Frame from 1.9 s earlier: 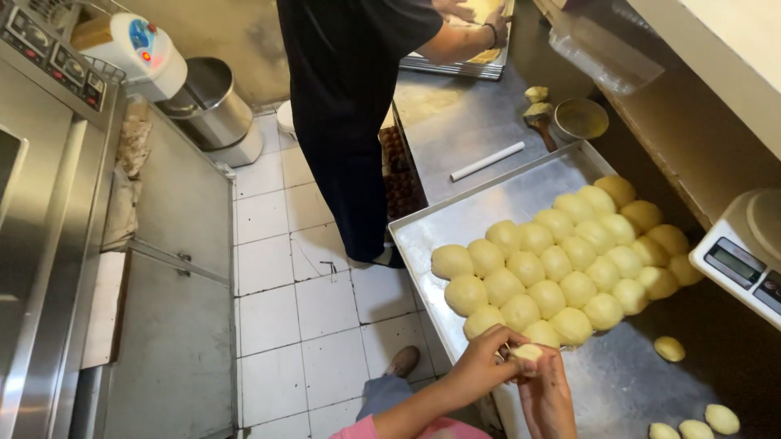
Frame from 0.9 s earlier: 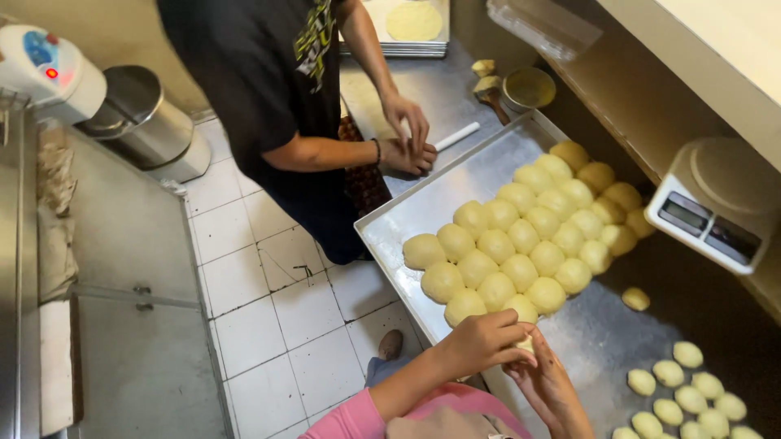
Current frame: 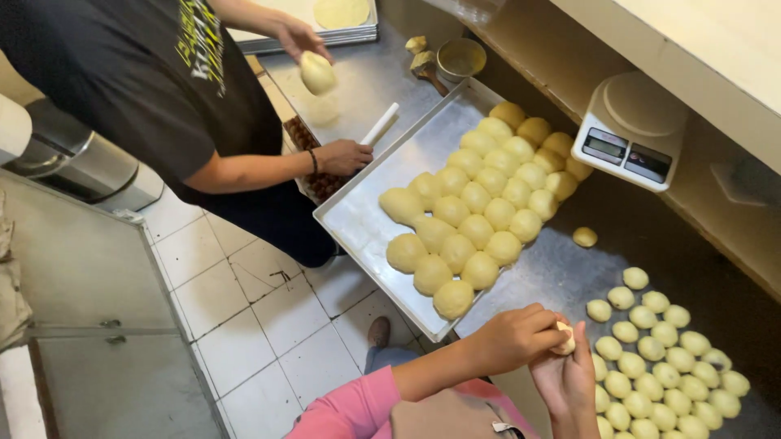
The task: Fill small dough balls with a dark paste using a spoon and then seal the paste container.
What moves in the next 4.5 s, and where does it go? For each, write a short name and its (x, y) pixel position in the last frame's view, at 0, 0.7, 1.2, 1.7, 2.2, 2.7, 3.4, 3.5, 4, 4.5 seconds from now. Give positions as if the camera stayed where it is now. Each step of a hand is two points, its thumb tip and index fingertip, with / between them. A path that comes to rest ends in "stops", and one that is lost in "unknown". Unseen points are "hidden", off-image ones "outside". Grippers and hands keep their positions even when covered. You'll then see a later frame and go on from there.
small pale dough ball: (564, 338) (611, 373) (608, 379) (609, 384) (609, 380) (483, 339) (435, 353) (463, 354) (598, 358) (650, 390)
left hand: (553, 343)/(562, 340) (602, 392)/(611, 383) (606, 393)/(625, 382) (615, 403)/(609, 394) (615, 407)/(609, 384) (483, 356)/(481, 339) (436, 379)/(439, 378) (464, 369)/(470, 365) (621, 373)/(610, 361) (646, 394)/(671, 389)
right hand: (582, 324)/(554, 320) (611, 365)/(597, 345) (611, 369)/(591, 363) (606, 377)/(587, 360) (610, 372)/(592, 353) (486, 327)/(469, 320) (436, 338)/(423, 338) (470, 326)/(452, 318) (618, 353)/(590, 338) (662, 378)/(654, 371)

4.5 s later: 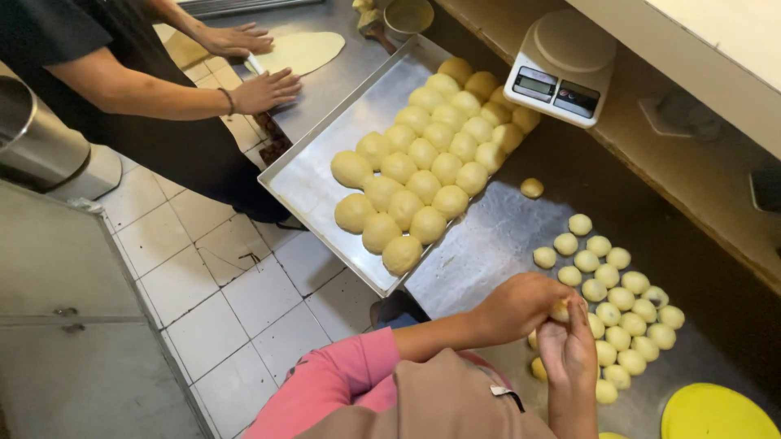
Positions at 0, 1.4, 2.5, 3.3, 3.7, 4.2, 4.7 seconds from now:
small pale dough ball: (560, 310) (550, 325) (527, 311) (482, 301) (488, 313) (527, 305) (543, 311)
left hand: (552, 311)/(573, 302) (513, 245)/(577, 258) (497, 236)/(559, 248) (448, 213)/(511, 213) (469, 223)/(523, 232) (478, 257)/(497, 267) (504, 286)/(514, 277)
right hand: (575, 300)/(569, 295) (531, 320)/(546, 304) (507, 309)/(518, 298) (470, 303)/(476, 280) (471, 304)/(476, 290) (558, 291)/(535, 285) (580, 306)/(555, 293)

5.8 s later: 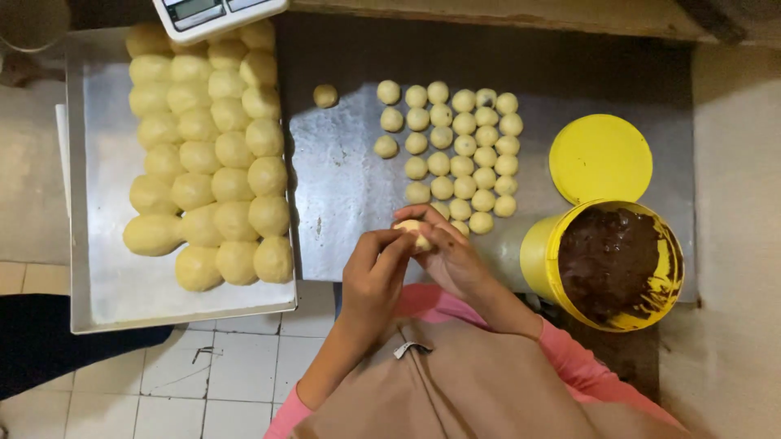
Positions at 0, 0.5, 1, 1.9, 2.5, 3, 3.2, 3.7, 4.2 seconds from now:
small pale dough ball: (415, 234) (407, 234) (418, 224) (420, 229) (415, 246) (427, 239) (426, 245) (465, 249) (447, 262)
left hand: (412, 238)/(415, 234) (399, 237)/(403, 231) (412, 246)/(419, 230) (408, 243)/(404, 231) (415, 256)/(418, 254) (433, 266)/(423, 247) (419, 256)/(427, 256) (459, 284)/(461, 256) (438, 281)/(443, 273)
right hand: (425, 222)/(399, 211) (423, 229)/(398, 211) (425, 227)/(411, 207) (433, 224)/(409, 209) (437, 235)/(403, 224) (451, 233)/(425, 217) (445, 243)/(422, 225) (468, 260)/(456, 228) (468, 258)/(436, 237)

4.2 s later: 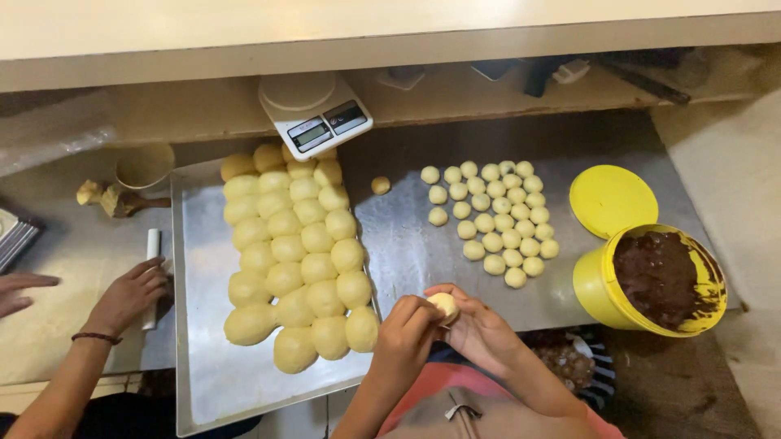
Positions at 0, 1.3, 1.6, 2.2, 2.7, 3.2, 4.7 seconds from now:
small pale dough ball: (442, 307) (480, 337) (478, 337) (478, 334) (482, 337) (491, 327) (418, 367)
left hand: (439, 325)/(440, 315) (427, 344)/(432, 335) (437, 339)/(433, 322) (441, 340)/(435, 335) (445, 340)/(434, 321) (445, 325)/(447, 320) (348, 308)/(397, 275)
right hand: (458, 301)/(429, 291) (453, 330)/(436, 316) (450, 330)/(436, 315) (452, 329)/(439, 316) (454, 330)/(439, 316) (464, 320)/(454, 298) (368, 367)/(366, 355)

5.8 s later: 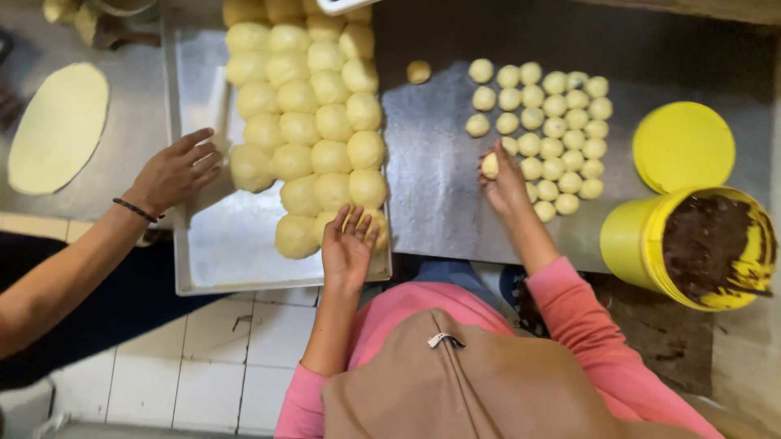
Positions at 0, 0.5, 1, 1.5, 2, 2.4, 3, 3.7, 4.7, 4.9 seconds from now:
small pale dough ball: (491, 165) (478, 154) (470, 171) stops
small pale dough ball: (419, 72) (419, 72) (423, 71) (447, 113) (563, 220) (533, 209) (586, 251) (584, 254) (567, 232) (562, 229)
long metal spoon: (747, 290) (747, 290) (747, 290) (747, 290) (747, 290) (747, 290) outside (756, 320) (712, 313) (710, 303)
left hand: (337, 217)/(345, 206) (337, 231)/(345, 221) (322, 266)/(327, 253) (389, 182)/(384, 169) (570, 224)/(564, 199) (534, 206)/(520, 189) (593, 243)/(592, 232) (588, 247)/(588, 237) (573, 225)/(572, 215) (568, 222)/(567, 212)
right hand: (501, 141)/(488, 154) (470, 158)/(485, 132) (427, 87)/(419, 79) (483, 103)/(458, 92) (560, 221)/(569, 216) (715, 300)/outside outside outside/(751, 331) (739, 352)/(723, 335) (729, 348)/(719, 331)

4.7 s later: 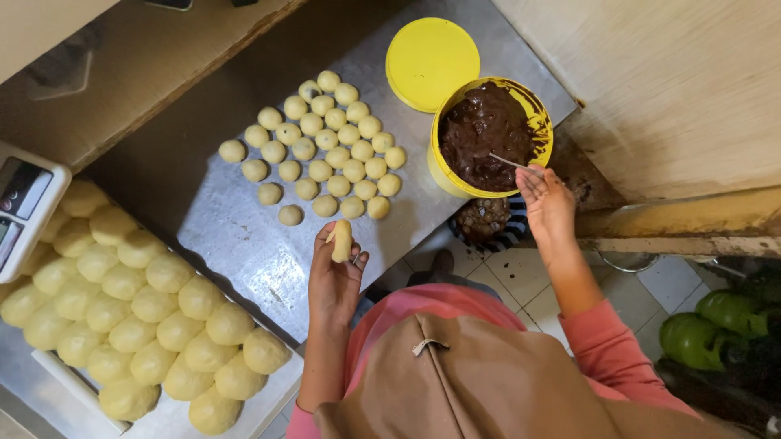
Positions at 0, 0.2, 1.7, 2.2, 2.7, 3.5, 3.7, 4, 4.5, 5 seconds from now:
small pale dough ball: (340, 240) (336, 242) (349, 242) (376, 222) (407, 205) (364, 232) (361, 239) (337, 243) (307, 266) (304, 297)
long metal spoon: (510, 163) (508, 153) (489, 125) (539, 127) (511, 165) (430, 217) (428, 224) (475, 200) (497, 155) (469, 205)
left hand: (335, 236)/(334, 222) (330, 237)/(328, 224) (341, 238)/(340, 225) (382, 221)/(365, 204) (418, 217)/(409, 195) (390, 258)/(350, 205) (379, 272)/(350, 214) (358, 278)/(327, 219) (328, 297)/(282, 243) (314, 312)/(296, 288)
right hand: (552, 170)/(533, 168) (548, 169)/(533, 163) (479, 129)/(487, 145) (576, 94)/(559, 111) (562, 145)/(536, 150) (465, 197)/(455, 213) (474, 203)/(461, 209) (538, 174)/(523, 179) (503, 152)/(503, 148) (382, 261)/(389, 182)

